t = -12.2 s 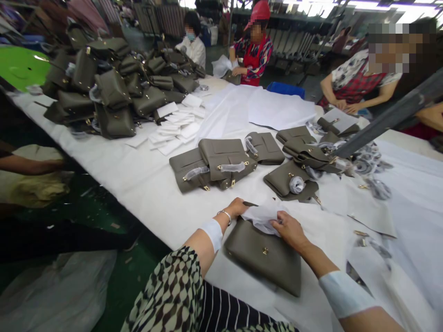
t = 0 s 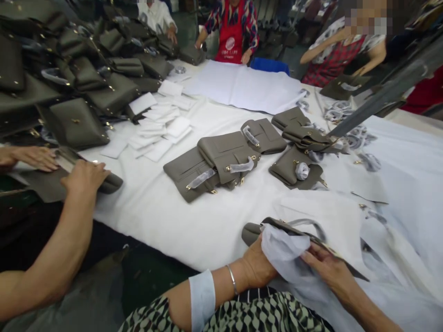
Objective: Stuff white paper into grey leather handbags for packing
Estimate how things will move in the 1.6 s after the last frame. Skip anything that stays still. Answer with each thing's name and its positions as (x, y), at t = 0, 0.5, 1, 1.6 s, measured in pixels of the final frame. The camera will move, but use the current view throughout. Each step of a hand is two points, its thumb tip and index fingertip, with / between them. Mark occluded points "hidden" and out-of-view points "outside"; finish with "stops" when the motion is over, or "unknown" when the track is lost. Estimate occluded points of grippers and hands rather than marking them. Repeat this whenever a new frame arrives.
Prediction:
grey leather handbag: (305, 247) (290, 244) (293, 247) (296, 245)
crumpled white paper: (285, 254) (286, 252) (284, 253) (348, 292)

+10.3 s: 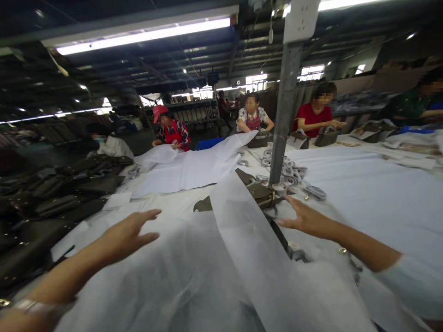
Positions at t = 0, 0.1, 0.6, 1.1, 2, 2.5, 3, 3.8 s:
large white paper sheet: (208, 272) (214, 258) (233, 254) (295, 284) outside outside outside outside
right hand: (279, 228)/(277, 206) (270, 251)/(266, 232) (286, 254)/(289, 265) (346, 238)/(347, 237) unknown

